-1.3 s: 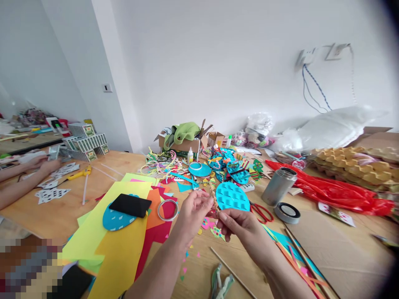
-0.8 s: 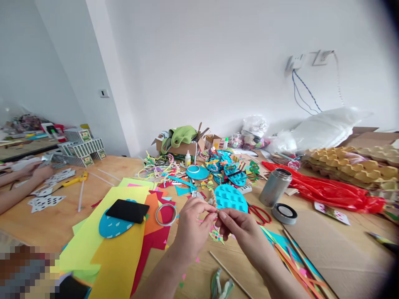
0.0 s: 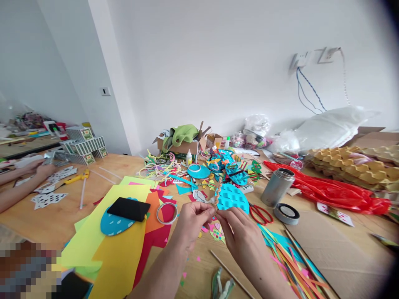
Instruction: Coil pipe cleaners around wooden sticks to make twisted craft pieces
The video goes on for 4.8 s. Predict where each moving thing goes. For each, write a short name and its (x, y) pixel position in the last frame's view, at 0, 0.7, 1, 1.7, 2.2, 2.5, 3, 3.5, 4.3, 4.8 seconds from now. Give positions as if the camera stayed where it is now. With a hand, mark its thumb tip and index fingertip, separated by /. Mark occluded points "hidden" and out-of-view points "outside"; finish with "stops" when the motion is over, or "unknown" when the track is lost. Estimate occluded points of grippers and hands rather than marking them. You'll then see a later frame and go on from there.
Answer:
tan coiled pipe cleaner: (218, 196) (218, 195) (216, 196) (214, 196) (215, 198) (215, 198) (234, 206) (230, 216) (218, 234) (219, 234)
left hand: (216, 208)/(216, 212) (216, 209)/(215, 215) (216, 208)/(214, 216) (216, 209)/(213, 218) (217, 214)/(214, 220) (215, 210)/(213, 215) (228, 221)/(226, 219) (229, 228)/(223, 223) (233, 224)/(229, 224) (233, 223)/(228, 221)
right hand: (220, 217)/(216, 219) (218, 219)/(216, 221) (219, 219)/(216, 220) (222, 219)/(214, 218) (223, 222)/(212, 221) (220, 215)/(219, 214) (224, 212)/(226, 220) (238, 201)/(234, 206) (225, 212)/(230, 225) (231, 210)/(231, 222)

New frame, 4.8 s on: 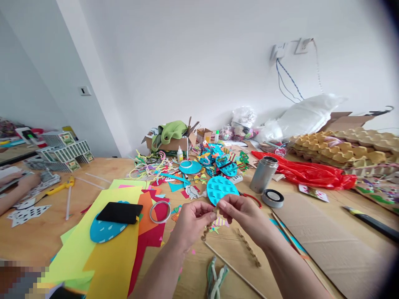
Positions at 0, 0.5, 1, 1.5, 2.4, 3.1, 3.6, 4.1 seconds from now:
tan coiled pipe cleaner: (209, 226) (219, 224) (260, 247) (262, 251) hidden hidden hidden (251, 248)
white pipe cleaner: (218, 283) (218, 283) (218, 283) (218, 283) outside outside outside outside
green pipe cleaner: hidden (220, 288) (220, 288) (220, 288) (220, 288) (220, 288) (213, 294) (209, 291)
left hand: (221, 214)/(218, 212) (219, 209)/(213, 205) (211, 203)/(208, 199) (210, 204)/(208, 201) (200, 197)/(198, 191) (203, 199)/(202, 194) (206, 201)/(204, 197) (208, 201)/(207, 199)
right hand: (219, 201)/(220, 213) (212, 216)/(221, 226) (249, 237)/(253, 239) (253, 247)/(252, 242) (228, 259)/(223, 264) (233, 269)/(227, 277) (230, 264)/(225, 271) (231, 265)/(225, 275)

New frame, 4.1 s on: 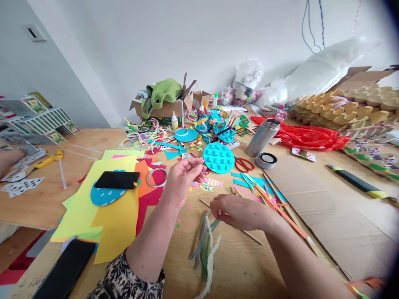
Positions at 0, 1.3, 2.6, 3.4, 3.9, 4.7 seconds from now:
thin wooden stick: (232, 223) (232, 223) (232, 223) (231, 220) (227, 204) (256, 158)
gray pipe cleaner: (199, 249) (219, 191) (196, 162) (198, 170) (205, 188) (209, 191)
green pipe cleaner: (205, 237) (225, 242) stops
left hand: (205, 166)/(204, 163) (224, 196)/(221, 196) (188, 158)/(188, 156) (187, 156)/(188, 158) (199, 162)/(199, 164) (212, 170)/(213, 170)
right hand: (223, 216)/(218, 222) (229, 184)/(231, 191) (234, 178)/(241, 188) (228, 210)/(230, 216) (234, 204)/(233, 209) (253, 158)/(256, 154)

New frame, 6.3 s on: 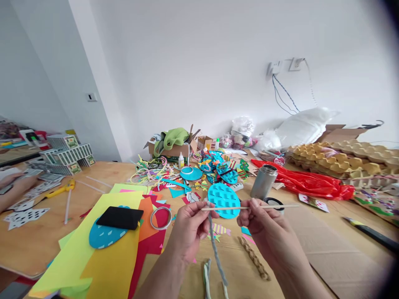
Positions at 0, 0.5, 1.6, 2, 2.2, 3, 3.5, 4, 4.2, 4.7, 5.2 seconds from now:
thin wooden stick: (246, 208) (246, 205) (228, 243) (217, 226) (218, 219) (223, 203) (219, 220) (214, 215) (214, 215) (217, 214) (220, 217)
gray pipe cleaner: (214, 248) (216, 245) (214, 247) (213, 220) (215, 218) (246, 195) (241, 206) (225, 210) (223, 212) (223, 216) (225, 219)
left hand: (213, 208)/(215, 207) (212, 206)/(213, 208) (225, 220)/(226, 221) (214, 207)/(215, 209) (216, 208)/(217, 208) (182, 196)/(187, 194) (220, 217)/(223, 218) (220, 214)/(221, 210) (221, 216)/(222, 209) (222, 215)/(224, 213) (224, 217)/(227, 216)
right hand: (251, 201)/(243, 206) (248, 199)/(243, 203) (215, 232)/(224, 252) (216, 223)/(214, 227) (217, 221)/(215, 231) (241, 203)/(241, 211) (235, 212)/(240, 224) (229, 212)/(234, 229) (226, 217)/(229, 233) (223, 218)/(222, 230) (224, 219)/(223, 230)

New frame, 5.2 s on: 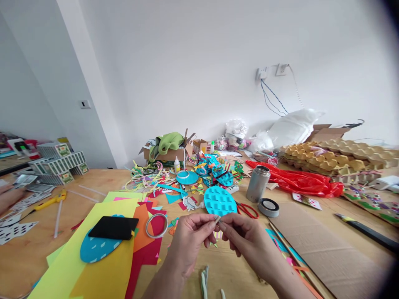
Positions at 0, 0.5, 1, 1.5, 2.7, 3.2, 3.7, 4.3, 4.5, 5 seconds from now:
thin wooden stick: (213, 222) (214, 222) (214, 222) (176, 250) (182, 250) (211, 225) (211, 226) (212, 224) (213, 224) (209, 222)
gray pipe cleaner: (219, 223) (219, 222) (220, 223) (243, 262) (222, 222) (219, 224) (219, 224) (219, 224) (219, 224) (241, 259)
left hand: (218, 221)/(221, 219) (219, 221)/(221, 219) (218, 221)/(221, 219) (215, 225)/(225, 220) (220, 223)/(222, 222) (217, 222)/(215, 226) (218, 221)/(214, 224) (220, 222)/(219, 227) (219, 223)/(219, 226) (216, 221)/(215, 226)
right hand: (218, 223)/(217, 235) (218, 223)/(216, 234) (218, 223)/(213, 231) (218, 219)/(220, 235) (219, 221)/(223, 237) (218, 225)/(221, 241) (218, 227)/(220, 240) (220, 226)/(224, 241) (220, 225)/(222, 239) (223, 219)/(222, 236)

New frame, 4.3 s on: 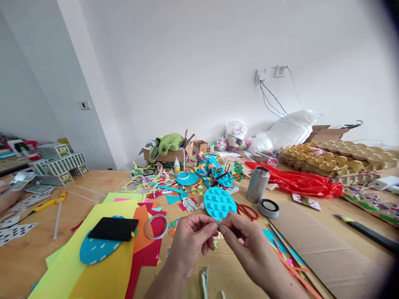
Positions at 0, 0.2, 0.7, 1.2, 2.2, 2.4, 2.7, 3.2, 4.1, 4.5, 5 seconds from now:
thin wooden stick: (212, 224) (212, 224) (209, 223) (208, 222) (175, 258) (177, 252) (177, 250) (176, 254) (210, 226) (208, 239) (216, 267)
gray pipe cleaner: (219, 224) (219, 224) (241, 260) (234, 260) (223, 214) (224, 214) (221, 212) (219, 212) (217, 223) (213, 222) (219, 230)
left hand: (220, 223)/(218, 227) (219, 223)/(218, 227) (215, 222)/(215, 227) (214, 221)/(212, 224) (220, 235)/(220, 235) (227, 239)/(222, 240) (231, 239)/(225, 243) (234, 246)/(226, 247) (217, 224)/(210, 230) (213, 218)/(211, 225) (210, 217)/(211, 221)
right hand: (220, 226)/(223, 241) (219, 225)/(222, 240) (223, 219)/(222, 236) (226, 231)/(216, 230) (223, 226)/(226, 236) (223, 231)/(229, 238) (225, 232)/(229, 239) (231, 217)/(231, 227) (223, 231)/(224, 241) (215, 227)/(217, 236) (211, 232)/(214, 243)

